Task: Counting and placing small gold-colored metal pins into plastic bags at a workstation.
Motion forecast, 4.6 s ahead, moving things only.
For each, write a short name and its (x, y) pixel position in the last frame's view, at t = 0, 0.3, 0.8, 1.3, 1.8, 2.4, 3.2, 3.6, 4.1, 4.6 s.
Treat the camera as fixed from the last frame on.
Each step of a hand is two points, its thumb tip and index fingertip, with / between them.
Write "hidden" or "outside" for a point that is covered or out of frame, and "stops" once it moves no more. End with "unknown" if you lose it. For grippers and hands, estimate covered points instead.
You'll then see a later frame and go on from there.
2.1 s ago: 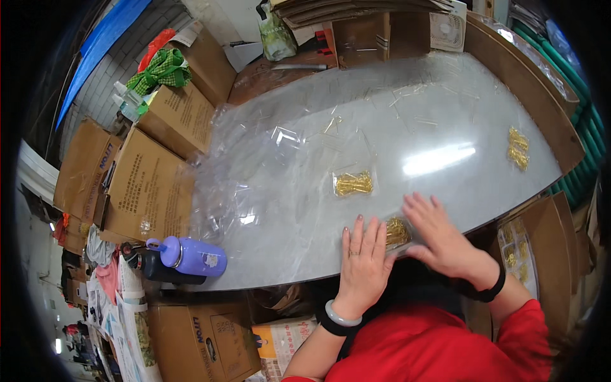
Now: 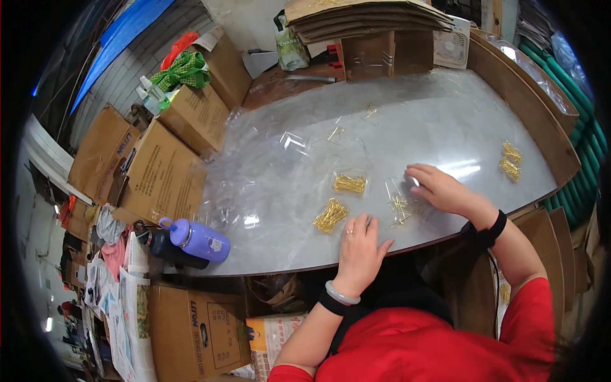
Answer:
bunch of loose gold pins: (401, 205) (393, 223) (390, 224) (388, 227) (392, 230) (380, 231) (373, 234) (388, 230) (389, 226) (381, 229)
left hand: (388, 243)/(373, 219) (396, 243)/(371, 211) (390, 238)/(382, 211) (396, 242)/(377, 212) (393, 242)/(379, 216) (360, 248)/(355, 238) (370, 243)/(360, 220) (380, 242)/(377, 219) (381, 233)/(380, 222) (371, 242)/(370, 218)
right hand: (412, 198)/(405, 176) (397, 241)/(390, 212) (407, 229)/(401, 219) (385, 208)/(383, 196) (405, 235)/(393, 222) (385, 246)/(381, 216) (383, 240)/(378, 228) (394, 234)/(389, 219) (406, 238)/(390, 220) (396, 236)/(391, 213)

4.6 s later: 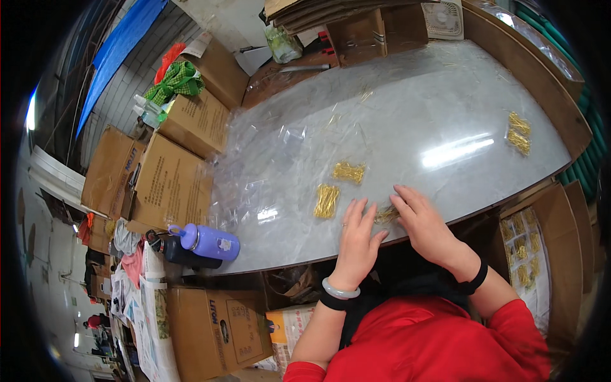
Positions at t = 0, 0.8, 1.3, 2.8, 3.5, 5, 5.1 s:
bunch of loose gold pins: (386, 215) (394, 219) (396, 218) (398, 224) (398, 208) (389, 214) (391, 215)
left hand: (376, 228)/(373, 204) (385, 232)/(385, 213) (385, 237)/(387, 213) (387, 237)/(390, 216) (392, 225)/(382, 194) (386, 226)/(379, 194) (385, 224)/(381, 194)
right hand: (402, 221)/(394, 197) (352, 146)/(349, 120) (341, 158)/(328, 135) (413, 202)/(394, 166) (421, 204)/(411, 195) (396, 219)/(387, 196) (396, 217)/(388, 193)

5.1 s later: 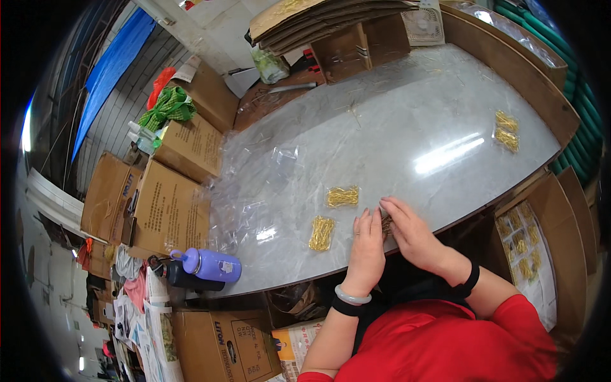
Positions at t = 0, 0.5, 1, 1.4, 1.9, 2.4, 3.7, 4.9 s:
clear plastic tray of gold pins: (343, 197) (343, 197) (343, 197) (343, 197) (350, 204) (400, 277) (380, 243) (390, 235)
bunch of loose gold pins: (387, 226) (391, 221) (395, 215) (400, 210) (402, 210) (396, 217) hidden hidden
left hand: (381, 236)/(375, 207) (377, 235)/(369, 206) (338, 238)/(338, 215) (317, 202)/(313, 198) (331, 212)/(329, 216) (385, 285)/(384, 287) (366, 249)/(364, 224) (391, 245)/(383, 226)
right hand: (391, 228)/(382, 206) (389, 238)/(377, 216) (416, 220)/(405, 207) (417, 213)/(410, 202) (419, 214)/(411, 203) (418, 220)/(403, 207) (398, 243)/(384, 231) (401, 238)/(393, 219)

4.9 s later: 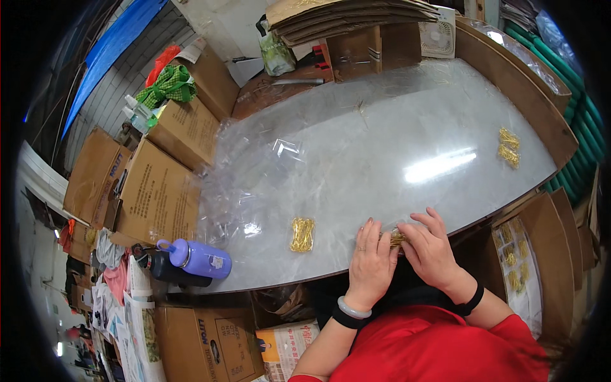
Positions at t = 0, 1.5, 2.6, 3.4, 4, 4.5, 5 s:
clear plastic tray of gold pins: (396, 238) (384, 244) (400, 224) (406, 220) (405, 221) (436, 202) (500, 169)
left hand: (394, 249)/(388, 229) (393, 259)/(371, 216) (369, 259)/(339, 211) (397, 230)/(392, 206) (398, 232)/(388, 204) (375, 238)/(353, 206) (385, 231)/(361, 202)
right hand: (405, 242)/(400, 222) (386, 248)/(385, 218) (387, 241)/(391, 206) (405, 251)/(413, 190) (402, 251)/(407, 203) (437, 219)/(440, 190) (495, 178)/(506, 159)

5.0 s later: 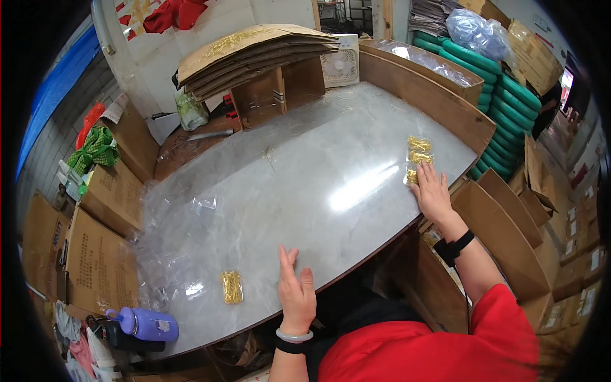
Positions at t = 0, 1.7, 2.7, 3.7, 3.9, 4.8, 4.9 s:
bunch of loose gold pins: hidden (273, 170) (303, 234) (308, 260) (311, 261) (321, 263) (322, 261)
left hand: (307, 267)/(278, 246) (298, 300)/(281, 281) (300, 279)/(287, 271) (317, 280)/(289, 260) (324, 274)/(295, 255) (325, 272)/(309, 256) (325, 272)/(309, 256)
right hand: (412, 186)/(419, 165) (268, 161)/(269, 145) (325, 255)/(311, 234) (342, 259)/(330, 238) (341, 258)/(332, 246) (334, 254)/(319, 251) (338, 250)/(324, 243)

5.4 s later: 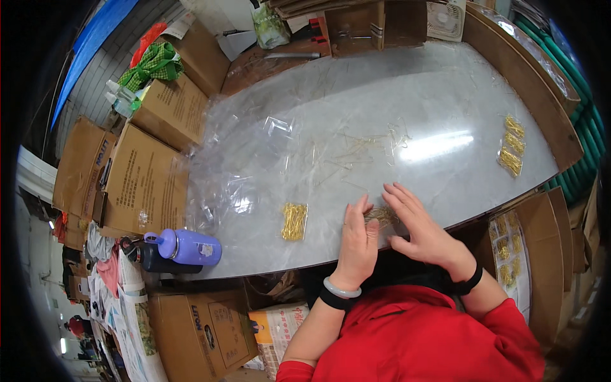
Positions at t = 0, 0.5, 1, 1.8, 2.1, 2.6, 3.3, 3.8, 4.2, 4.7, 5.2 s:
clear plastic tray of gold pins: (293, 222) (293, 222) (293, 222) (293, 222) (293, 222) (301, 217) (327, 233) (375, 273) (393, 283) (405, 273) (383, 268)
bunch of loose gold pins: (382, 217) (370, 229) (377, 222) (381, 222) (381, 220) (376, 221) (379, 219) (371, 225) (376, 227) (376, 228) (373, 231)
left hand: (375, 219)/(365, 197) (361, 242)/(350, 213) (372, 231)/(370, 205) (373, 231)/(374, 214) (366, 235)/(373, 213) (281, 216)/(281, 216) (300, 231)/(301, 236) (356, 284)/(355, 286) (369, 290)/(349, 251) (385, 272)/(360, 231) (366, 276)/(368, 258)
right hand: (395, 230)/(387, 191) (386, 235)/(380, 219) (391, 230)/(381, 212) (394, 234)/(383, 209) (395, 228)/(384, 215) (396, 224)/(388, 215) (397, 222)/(388, 210) (398, 227)/(380, 217) (404, 229)/(384, 219) stops

